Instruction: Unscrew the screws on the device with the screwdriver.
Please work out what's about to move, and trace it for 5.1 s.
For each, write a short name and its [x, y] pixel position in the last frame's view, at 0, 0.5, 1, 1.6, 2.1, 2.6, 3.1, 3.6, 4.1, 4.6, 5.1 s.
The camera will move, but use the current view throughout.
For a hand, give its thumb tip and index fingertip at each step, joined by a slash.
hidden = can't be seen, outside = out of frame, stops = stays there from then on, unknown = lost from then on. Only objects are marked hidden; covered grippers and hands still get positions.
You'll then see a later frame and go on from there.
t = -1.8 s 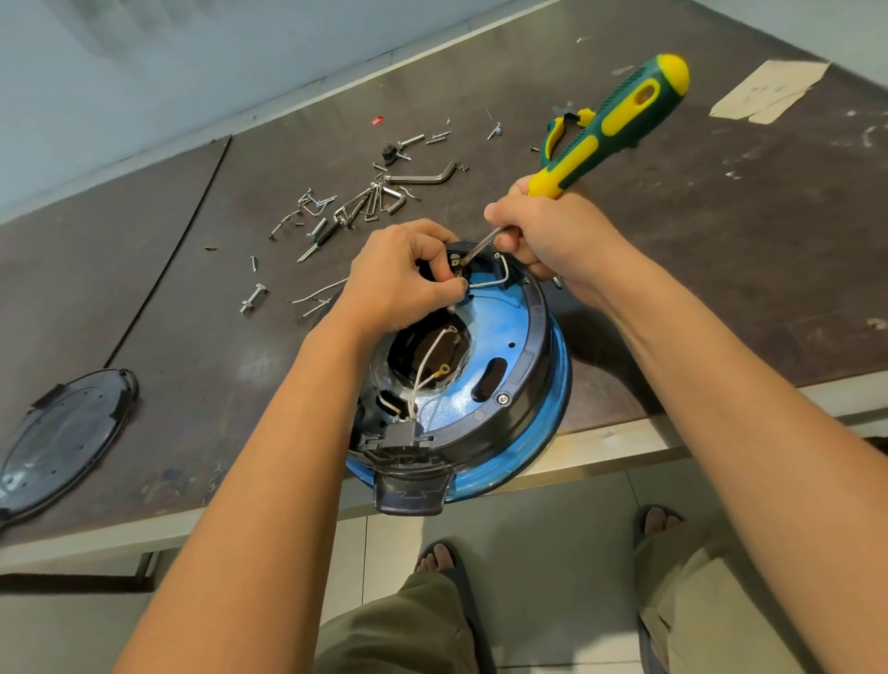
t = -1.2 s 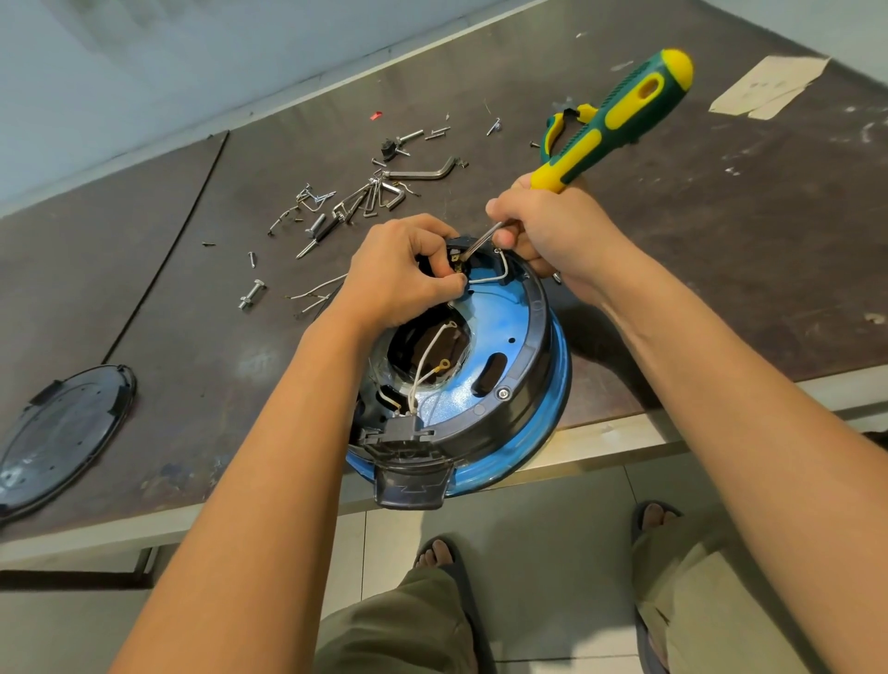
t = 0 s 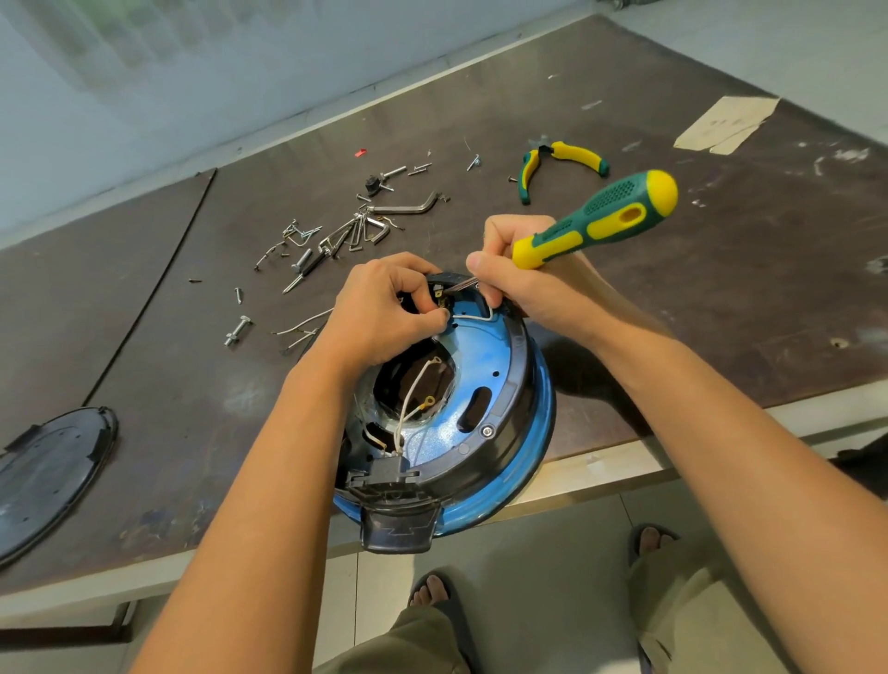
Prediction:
green and yellow screwdriver: [562, 239] [541, 210] [547, 188] [558, 216] [553, 202] [560, 214] [560, 204] [550, 196] [559, 236] [529, 255] [501, 231]
left hand: [443, 318]/[431, 327] [441, 319]/[430, 328] [442, 321]/[428, 327] [443, 321]/[430, 329] [443, 321]/[430, 328] [441, 321]/[431, 327] [441, 321]/[431, 328] [441, 326]/[426, 329] [440, 322]/[413, 319] [429, 322]/[414, 313] [424, 319]/[418, 315]
right hand: [470, 257]/[489, 284] [460, 250]/[482, 276] [464, 245]/[484, 256] [471, 250]/[491, 272] [467, 249]/[489, 261] [471, 252]/[494, 270] [470, 248]/[495, 264] [471, 248]/[493, 259] [458, 257]/[480, 281] [436, 282]/[453, 291] [423, 260]/[451, 281]

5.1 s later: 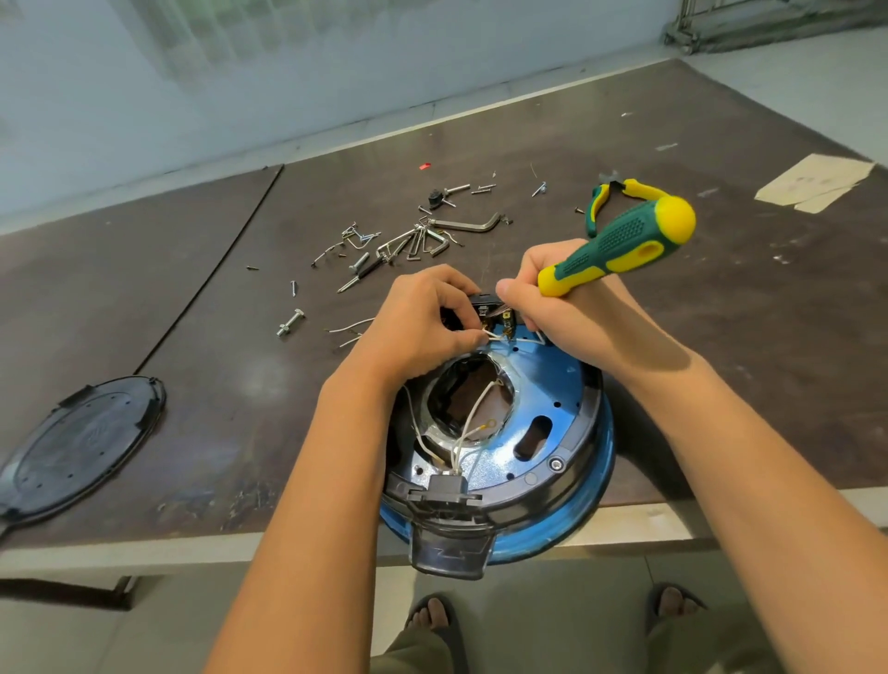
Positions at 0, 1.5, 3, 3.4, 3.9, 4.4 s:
green and yellow screwdriver: [586, 263] [599, 272] [600, 277] [589, 252] [600, 248] [587, 268]

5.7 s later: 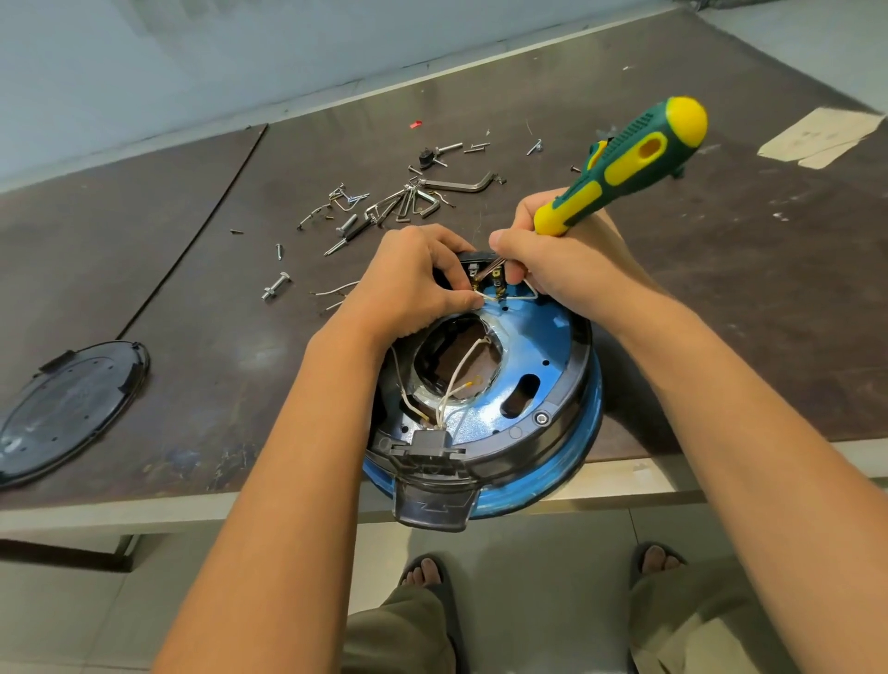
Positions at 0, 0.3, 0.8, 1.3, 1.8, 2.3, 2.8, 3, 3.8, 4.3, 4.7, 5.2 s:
green and yellow screwdriver: [587, 196] [585, 250] [588, 205] [587, 209] [585, 215] [593, 190] [596, 201] [581, 210] [585, 223] [565, 209] [572, 196] [573, 193]
right hand: [489, 236]/[510, 261] [489, 266]/[514, 277] [494, 245]/[519, 265] [500, 242]/[526, 267] [489, 245]/[520, 268] [494, 233]/[521, 255] [494, 240]/[523, 262] [487, 245]/[514, 264] [490, 253]/[516, 269] [482, 242]/[507, 261] [484, 235]/[511, 256] [485, 231]/[511, 250]

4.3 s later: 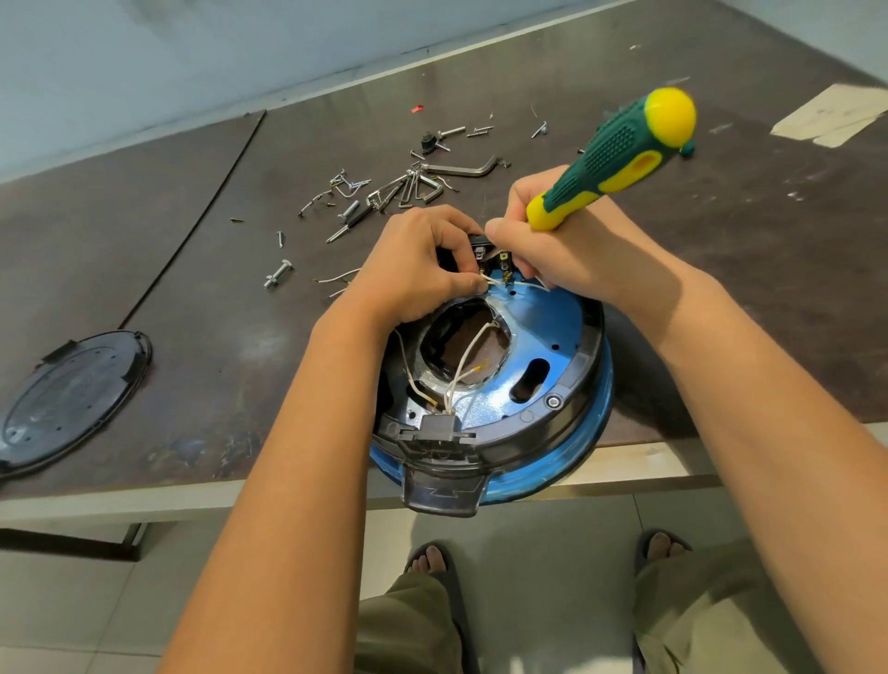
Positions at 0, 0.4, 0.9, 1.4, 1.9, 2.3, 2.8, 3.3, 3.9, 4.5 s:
green and yellow screwdriver: [576, 188] [584, 174] [584, 170] [617, 176] [662, 183] [626, 202] [620, 189] [594, 227] [601, 220] [608, 208]
short white wire with brass terminal: hidden hidden hidden hidden [434, 211] [411, 203] [403, 218] [395, 232] stops
left hand: [486, 286]/[475, 282] [485, 286]/[474, 283] [484, 286]/[475, 283] [482, 291]/[473, 289] [464, 185]/[454, 197] [416, 222]/[402, 212] [466, 261]/[455, 231] [459, 280]/[462, 266] [451, 272]/[462, 275] [465, 282]/[460, 294]
right hand: [489, 223]/[516, 242] [492, 216]/[520, 237] [493, 212]/[520, 231] [508, 216]/[540, 237] [527, 183]/[555, 220] [500, 221]/[514, 226] [532, 209]/[499, 229] [515, 254]/[515, 249] [504, 245]/[509, 256] [522, 243]/[528, 253]

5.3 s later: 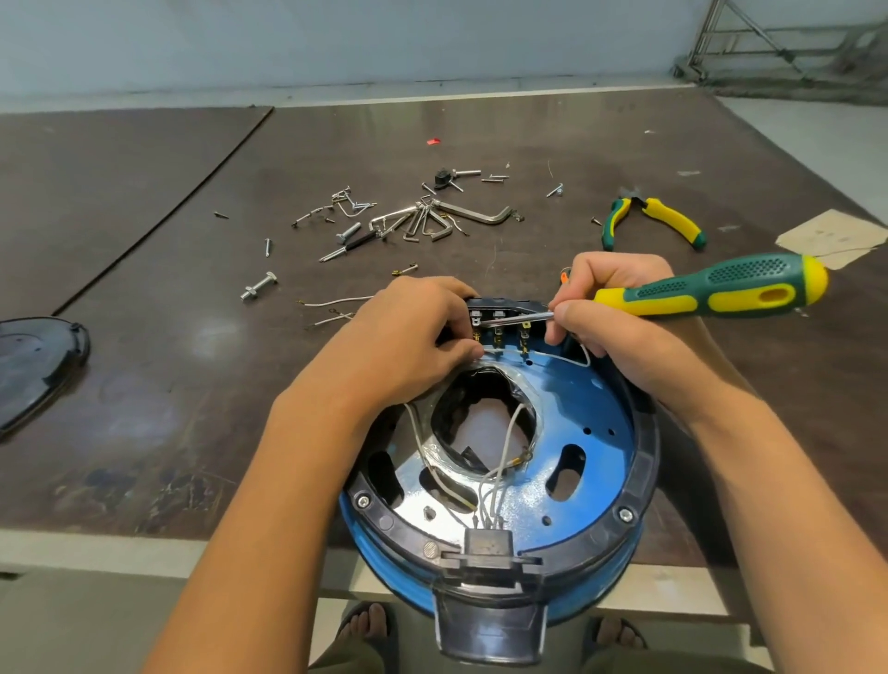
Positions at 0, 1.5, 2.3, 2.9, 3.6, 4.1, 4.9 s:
left hand: [484, 346]/[467, 352] [486, 351]/[459, 360] [463, 353]/[466, 354] stops
right hand: [552, 315]/[559, 328] [553, 305]/[568, 321] [560, 311]/[571, 327] [552, 320]/[562, 333] [557, 313]/[573, 327] [566, 311]/[582, 325] [564, 311]/[580, 326]

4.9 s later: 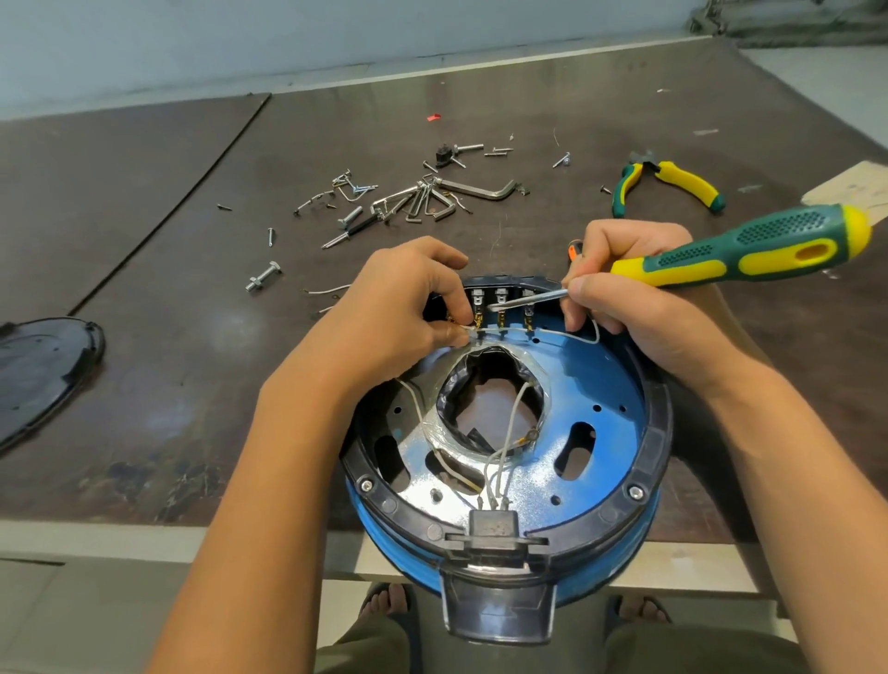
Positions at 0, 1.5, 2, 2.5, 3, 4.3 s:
green and yellow screwdriver: [683, 265] [615, 258] [621, 245] [625, 243] [629, 239] [630, 227]
left hand: [465, 340]/[469, 325] [457, 328]/[448, 329] [453, 328]/[447, 330] [455, 328]/[450, 330] [455, 331]/[446, 334] [454, 336]/[444, 341]
right hand: [568, 285]/[585, 299] [512, 288]/[519, 301] [517, 282]/[521, 297] unknown

